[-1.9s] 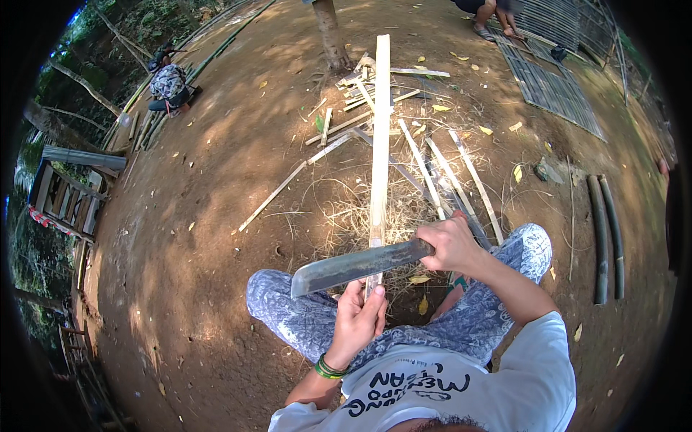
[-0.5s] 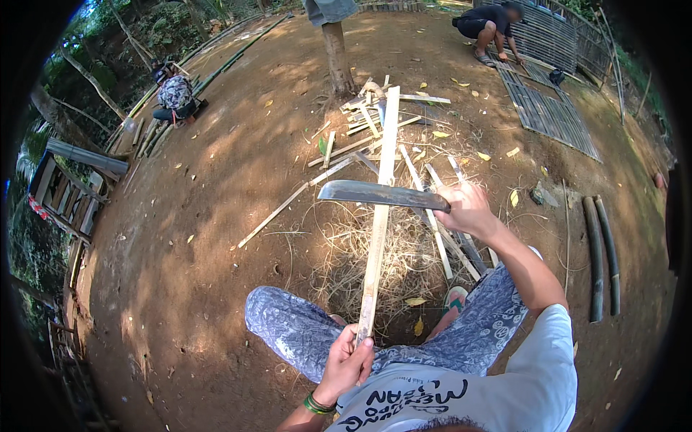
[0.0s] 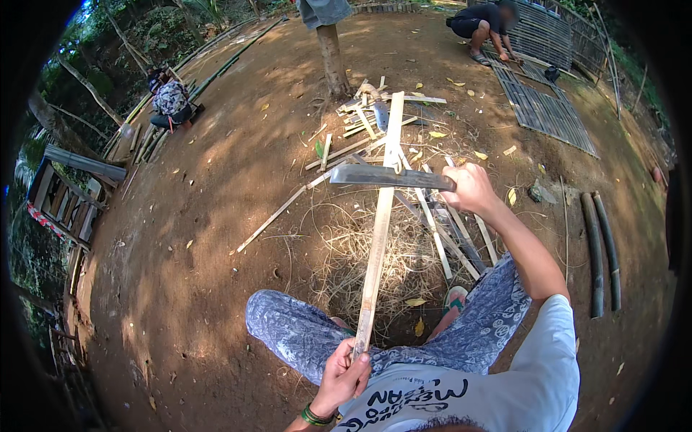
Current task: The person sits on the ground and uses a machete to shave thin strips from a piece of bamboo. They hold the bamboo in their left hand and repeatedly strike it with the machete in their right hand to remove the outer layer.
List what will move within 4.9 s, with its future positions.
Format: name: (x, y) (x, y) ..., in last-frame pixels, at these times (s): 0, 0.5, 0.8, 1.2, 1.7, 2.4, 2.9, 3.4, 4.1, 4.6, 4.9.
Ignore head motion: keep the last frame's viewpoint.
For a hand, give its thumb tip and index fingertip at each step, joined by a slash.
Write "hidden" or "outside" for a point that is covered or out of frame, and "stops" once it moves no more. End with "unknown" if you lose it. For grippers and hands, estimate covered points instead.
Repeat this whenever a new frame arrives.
machete: (398, 177) (391, 221) (396, 196) (428, 122) (389, 165) (391, 171) (461, 91) (358, 264) (459, 88) (359, 285) (380, 202)
long bamboo strip: (383, 218) (374, 222) (374, 234) (385, 240) (360, 231) (365, 239) (365, 240) (359, 219) (375, 223) (355, 221) (359, 234)
left hand: (365, 353)/(368, 347) (359, 359)/(362, 356) (358, 366)/(360, 364) (354, 382)/(354, 381) (350, 366)/(350, 363) (352, 372)/(352, 371) (344, 380)/(348, 381) (344, 348)/(358, 356) (340, 378)/(353, 384) (340, 345)/(349, 356) (340, 360)/(352, 369)
right hand: (440, 201)/(445, 195) (437, 197)/(444, 193) (443, 185)/(447, 178) (461, 153)/(467, 148) (434, 194)/(442, 194) (441, 177)/(444, 172) (480, 130)/(486, 131) (414, 243)/(418, 237) (480, 128)/(488, 130) (416, 266)/(420, 256) (436, 206)/(444, 202)

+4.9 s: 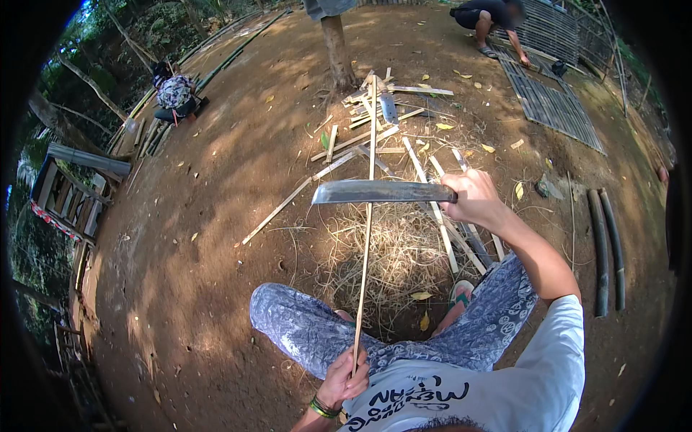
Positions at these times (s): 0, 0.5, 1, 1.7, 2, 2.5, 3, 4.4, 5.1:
machete: (389, 192) (385, 127) (376, 127) (458, 112) (404, 138) (427, 179) (533, 225) hidden hidden
long bamboo strip: (368, 225) (373, 209) (383, 206) (363, 237) (380, 252) (407, 243) (511, 190) (508, 147) (508, 147)
left hand: (345, 353)/(358, 362) (367, 326)/(373, 333) (370, 313)/(380, 311) (353, 325)/(363, 326) (358, 312)/(381, 315) (309, 261)/(356, 275) (341, 278)/(360, 281) (399, 307)/(400, 309) (410, 316)/(403, 314)
right hand: (447, 197)/(454, 193) (401, 193)/(404, 198) (395, 179)/(400, 181) (443, 143)/(452, 154) (430, 184)/(423, 178) (465, 202)/(466, 195) (525, 241)/(522, 245) (492, 271)/(494, 268) (491, 278)/(493, 273)

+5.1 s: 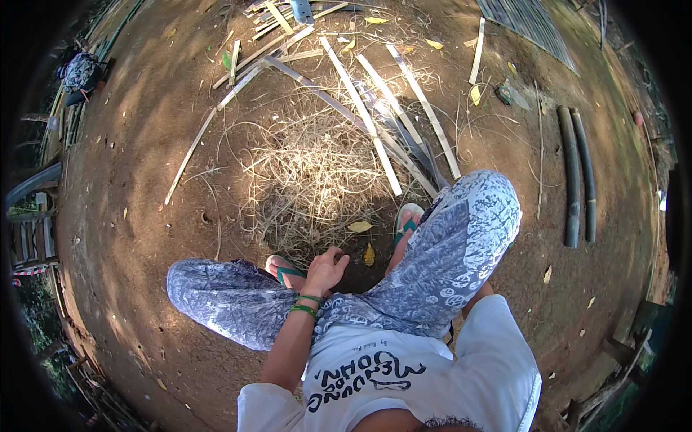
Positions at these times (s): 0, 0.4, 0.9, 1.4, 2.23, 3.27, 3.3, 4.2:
machete: hidden hidden (476, 124) (460, 125) (487, 128) (395, 1) outside (296, 115)
pale bamboo strip with node: (365, 113) (365, 113) (365, 113) (348, 111) (310, 127) (308, 138) (304, 141) (195, 300)
bamboo strip with dark back: (409, 165) (409, 165) (456, 144) (436, 146) (432, 122) (342, 21) (342, 19) (345, 102)
left hand: (347, 258)/(340, 253) (354, 256)/(346, 249) (358, 251)/(351, 244) (362, 176)/(372, 181) (299, 197)/(306, 192) (295, 209)/(302, 204) (285, 211)/(291, 204) (129, 353)/(129, 342)
right hand: (444, 197)/(446, 191) (459, 203)/(460, 194) (508, 173)/(509, 160) (489, 170)/(492, 153) (503, 175)/(506, 167) (419, 67)/(424, 58) (417, 65)/(423, 57) (336, 227)/(333, 194)

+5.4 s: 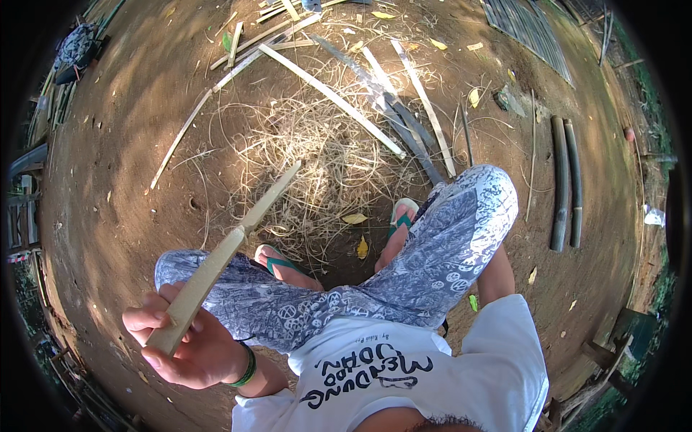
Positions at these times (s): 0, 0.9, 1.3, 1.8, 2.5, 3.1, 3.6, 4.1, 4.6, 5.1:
machete: (467, 138) (435, 153) (444, 147) (455, 140) (524, 131) (531, 32) (439, 30) (541, 10) (397, 0) (308, 134)
pale bamboo strip with node: (238, 235) (237, 243) (239, 248) (238, 251) (203, 147) (269, 137) (316, 133) stops
wide bamboo strip: hidden hidden hidden (413, 137) (461, 102) (348, 8) (117, 144) (339, 57) (311, 107) (182, 234)
left hand: (137, 348)/(160, 318) (148, 366)/(169, 337) (157, 366)/(177, 339) (163, 365)/(180, 329) (115, 278)/(129, 242) (292, 42)/(281, 27) (49, 247)/(61, 217) (207, 154)/(255, 139) (266, 121)/(222, 53) (126, 208)/(104, 210)
right hand: (463, 184)/(465, 180) (439, 194)/(442, 190) (436, 208)/(439, 203) (452, 205)/(455, 198) (549, 178)/(553, 169) (514, 111)/(525, 101) (395, 109)/(386, 98) (440, 14)/(435, 9) (307, 104)/(308, 88) (319, 212)/(322, 183)

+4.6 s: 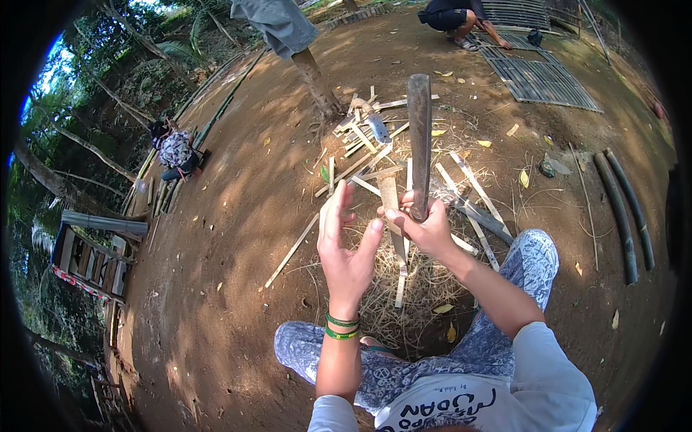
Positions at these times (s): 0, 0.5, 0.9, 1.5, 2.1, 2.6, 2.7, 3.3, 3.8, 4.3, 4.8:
machete: (419, 146) (396, 238) (425, 317) (399, 281) (316, 294) (317, 325) (320, 328) (326, 330) (369, 323) (333, 316) (322, 316)
wide bamboo strip: (393, 216) (334, 265) (336, 275) (334, 286) (349, 299) (363, 304) (363, 304) (369, 294) (380, 298) (366, 301) (344, 304)
left hand: (372, 221)/(348, 191) (293, 259)/(282, 255) (295, 277)/(282, 265) (303, 295)/(289, 284) (343, 331)/(331, 316) (365, 337)/(353, 321) (361, 338)/(357, 321) (345, 345)/(321, 324) (338, 270)/(313, 218) (333, 343)/(312, 328) (314, 339)/(300, 329)
right hand: (390, 214)/(389, 206) (408, 290)/(410, 272) (420, 335)/(421, 326) (413, 321)/(416, 319) (400, 356)/(401, 343) (403, 368)/(406, 347) (404, 369)/(407, 347) (410, 364)/(419, 347) (413, 358)/(420, 345) (393, 347)/(397, 327) (375, 335)/(394, 334)

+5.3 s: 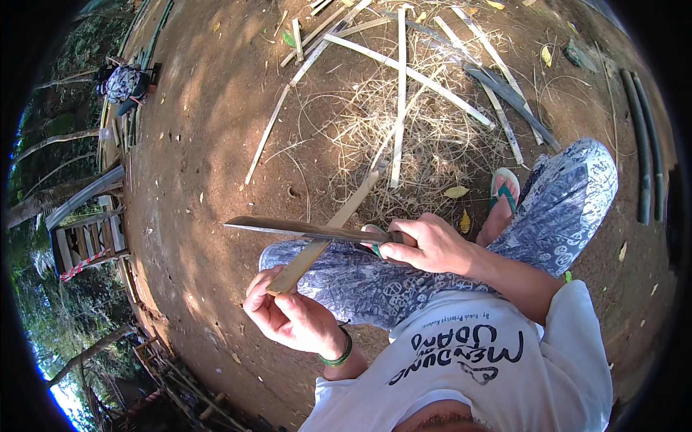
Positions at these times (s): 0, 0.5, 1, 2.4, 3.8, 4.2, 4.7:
machete: (319, 231) (350, 206) (386, 175) (332, 198) (289, 275) (291, 269) (318, 257)
wide bamboo strip: (328, 230) (325, 228) (332, 227) (325, 224) (358, 228) (359, 228) (348, 304)
left hand: (277, 292)/(266, 281) (270, 279)/(261, 271) (278, 277)/(265, 268) (274, 274)/(277, 261) (352, 276)/(334, 268) (338, 295)/(312, 276) (283, 353)/(115, 202)
right hand: (388, 243)/(408, 241) (393, 222)/(410, 222) (407, 198)/(427, 205) (386, 221)/(404, 230) (405, 327)/(431, 293) (412, 318)/(434, 289) (422, 304)/(449, 294)

